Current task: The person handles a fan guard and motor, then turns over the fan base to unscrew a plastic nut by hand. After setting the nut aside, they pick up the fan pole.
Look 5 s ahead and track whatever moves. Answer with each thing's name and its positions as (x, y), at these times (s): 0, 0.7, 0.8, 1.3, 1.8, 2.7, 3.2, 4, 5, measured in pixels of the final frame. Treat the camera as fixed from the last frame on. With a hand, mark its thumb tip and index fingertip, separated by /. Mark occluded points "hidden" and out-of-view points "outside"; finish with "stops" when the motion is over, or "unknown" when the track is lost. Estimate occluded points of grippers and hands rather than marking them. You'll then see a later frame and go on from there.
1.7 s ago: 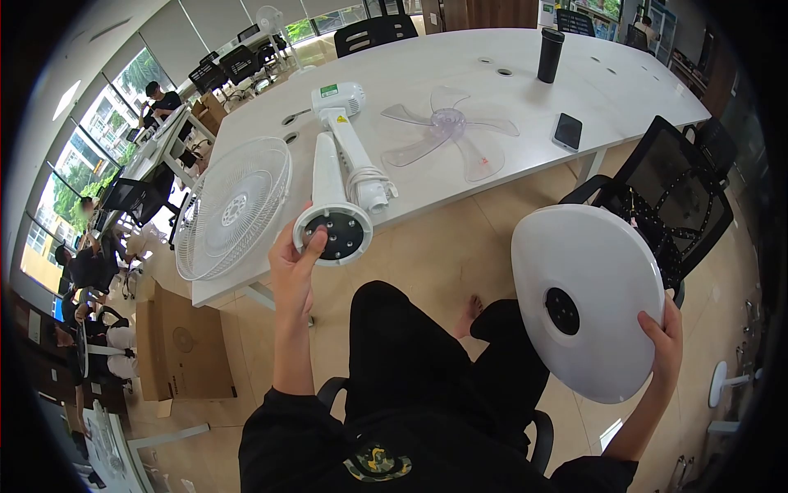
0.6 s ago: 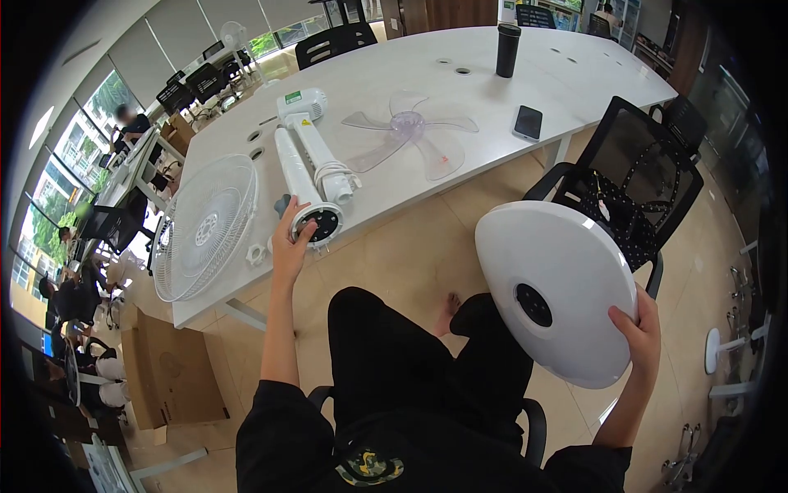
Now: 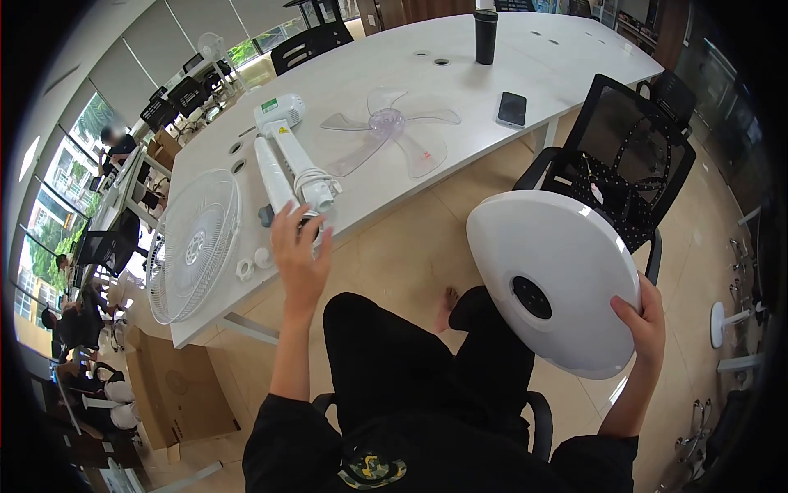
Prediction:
round white fan base with black underside: (552, 283) (563, 281) (563, 282) (558, 287) (539, 293) (468, 252) (457, 223) (430, 167) (403, 134)
clear plastic fan blade: (387, 126) (401, 98) (382, 85) (193, 236) (190, 245) stops
left hand: (327, 231)/(318, 213) (349, 113)/(358, 102) (312, 104)/(325, 86) (141, 281)/(142, 261) (215, 310)/(212, 298) (381, 246)/(418, 232) (389, 228)/(415, 218) (344, 302)/(362, 294) (323, 421)/(312, 406)
right hand: (615, 302)/(612, 273) (620, 305)/(632, 276) (615, 309)/(625, 276) (609, 315)/(621, 281) (596, 323)/(605, 302) (507, 361)/(492, 354) (488, 302)/(461, 292) (457, 225)/(431, 220) (528, 366)/(526, 345)

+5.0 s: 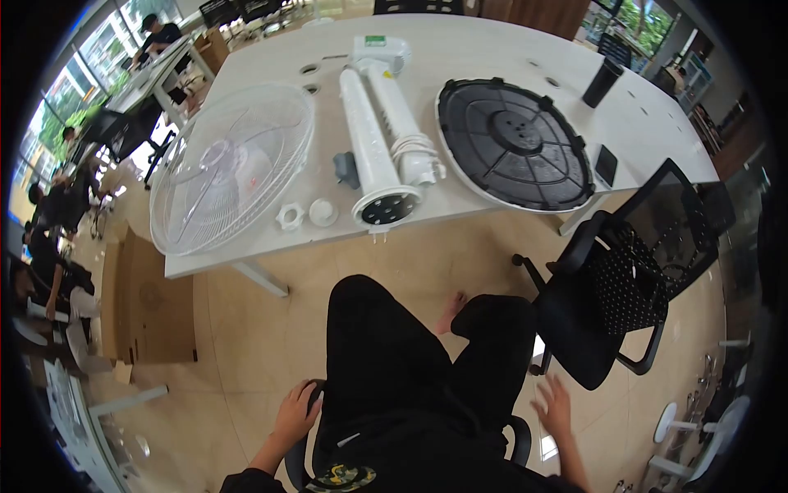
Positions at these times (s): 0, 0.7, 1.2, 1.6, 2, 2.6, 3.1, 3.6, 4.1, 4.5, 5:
left hand: (322, 405)/(315, 386) (300, 414)/(304, 394) (287, 421)/(285, 402) (285, 436)/(277, 418) (288, 439)/(283, 424) (290, 435)/(281, 422) (294, 430)/(286, 417) (283, 377)/(275, 360) (378, 394)/(380, 364) (402, 399)/(410, 371) (380, 248)/(365, 210)
right hand: (531, 404)/(538, 385) (510, 417)/(512, 391) (496, 401)/(494, 376) (493, 403)/(491, 379) (492, 404)/(493, 385) (495, 415)/(499, 398) (502, 419)/(507, 408) (473, 388)/(496, 364) (468, 418)/(485, 401) (482, 422)/(498, 410) (487, 425)/(500, 415)

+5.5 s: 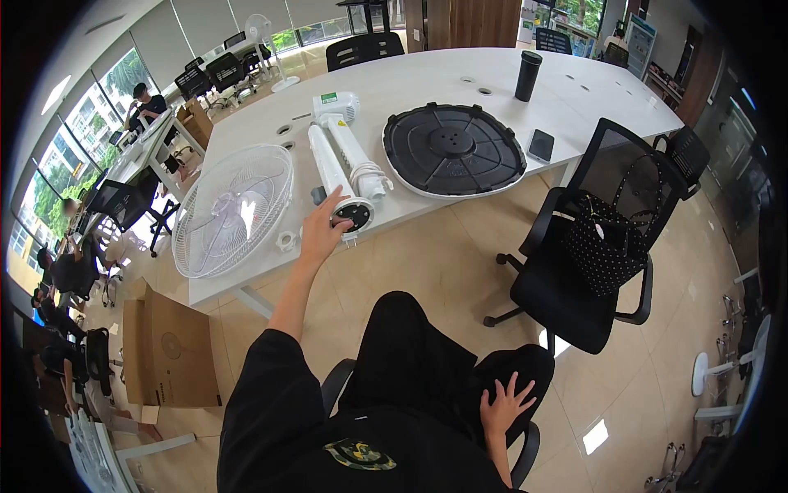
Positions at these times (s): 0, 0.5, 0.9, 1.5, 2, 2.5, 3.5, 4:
white fan pole: (332, 173) (328, 187) (446, 300) (453, 388) (435, 371) (402, 370) (354, 386) (355, 383)
left hand: (349, 226)/(344, 193) (333, 266)/(322, 220) (409, 398)/(424, 374) (439, 415)/(445, 392) (424, 369)/(430, 369) (389, 374)/(394, 369) (341, 399)/(342, 390) (335, 397)/(337, 383)
right hand: (487, 394)/(497, 383) (486, 393)/(496, 383) (482, 395)/(492, 384) (482, 391)/(490, 381) (444, 379)/(445, 373) (408, 372)/(409, 368) (354, 384)/(353, 378) (358, 379)/(355, 373)

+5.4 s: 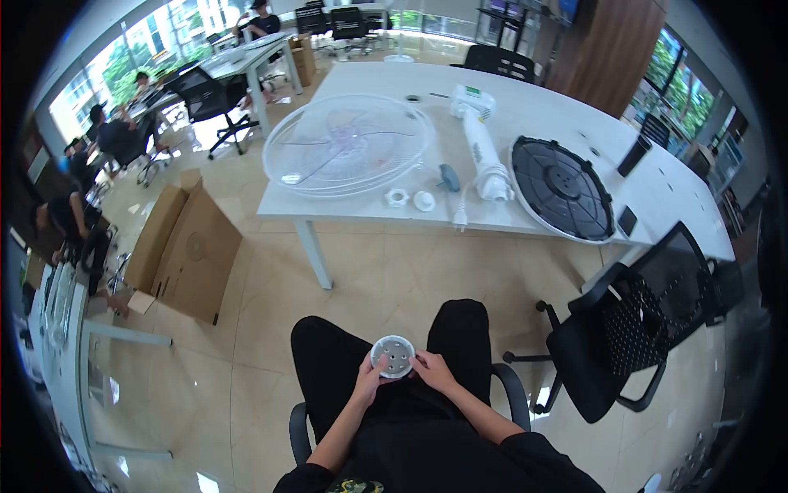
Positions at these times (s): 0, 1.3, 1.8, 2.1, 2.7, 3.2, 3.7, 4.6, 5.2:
white fan pole: (393, 356) (428, 353) (434, 353) (434, 355) (447, 343) (497, 343) (480, 344) (457, 335) (454, 336)
left hand: (382, 356)/(385, 348) (414, 347)/(421, 344) (426, 353)/(429, 344) (426, 352)/(430, 347) (438, 343)/(439, 333) (445, 363)/(450, 357) (457, 344)/(458, 338) (443, 338)/(445, 334) (444, 339)/(443, 335)
right hand: (410, 359)/(408, 358) (444, 362)/(441, 357) (448, 364)/(448, 357) (440, 363)/(447, 348) (453, 345)/(457, 335) (503, 353)/(510, 341) (488, 348)/(491, 339) (463, 339)/(463, 330) (461, 341)/(461, 334)

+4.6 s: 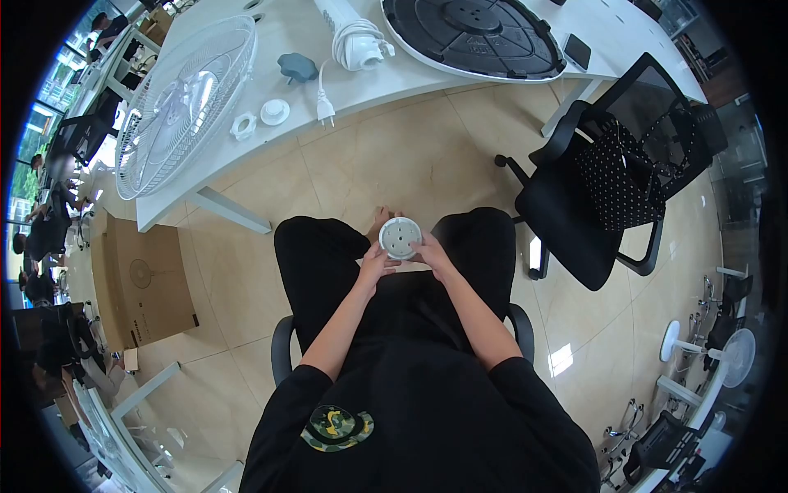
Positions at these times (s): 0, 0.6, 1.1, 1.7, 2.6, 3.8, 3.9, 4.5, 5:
white fan pole: (400, 238) (399, 239) (401, 241) (401, 237) (380, 226) hidden hidden hidden hidden
round white fan base with black underside: (473, 28) (473, 28) (473, 28) (477, 30) (518, 253) (388, 206) (387, 204) stops
left hand: (385, 248)/(388, 241) (388, 248)/(387, 242) (388, 248)/(382, 241) (384, 246)/(373, 237) (444, 227)/(456, 228) (320, 216)/(324, 222) (319, 215)/(324, 220) (320, 209)/(326, 217) (322, 206)/(329, 216)
right hand: (409, 242)/(407, 229) (408, 244)/(407, 232) (476, 141)/(470, 141) (517, 74)/(515, 76) (586, 310)/(595, 283) (467, 197)/(460, 205) (467, 196)/(460, 203) (466, 189)/(458, 197) (459, 188)/(456, 192)

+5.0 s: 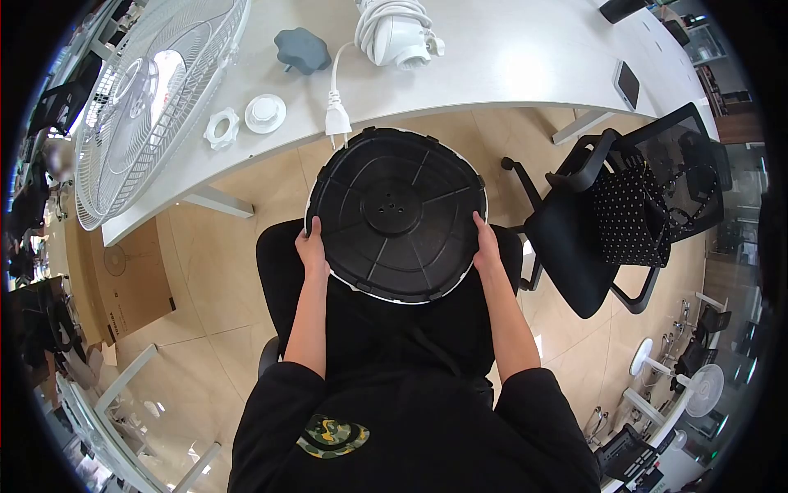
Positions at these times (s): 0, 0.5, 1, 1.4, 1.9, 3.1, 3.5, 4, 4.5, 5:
round white fan base with black underside: (395, 214) (394, 224) (393, 221) (391, 220) (396, 209) (401, 216) (400, 216) (402, 214) (414, 215) (400, 215)
left hand: (316, 215)/(322, 223) (314, 223)/(313, 225) (310, 224)/(309, 227) (310, 225)/(308, 229) (324, 220)/(321, 218) (321, 204)/(310, 213) (320, 218)/(314, 228) (318, 232)/(312, 231) (372, 163)/(358, 135) (339, 198)/(313, 177)
right hand: (474, 211)/(468, 211) (469, 227)/(469, 223) (468, 223)/(469, 220) (469, 221)/(479, 218) (471, 213)/(482, 204) (471, 211)/(493, 198) (472, 207)/(489, 191) unknown

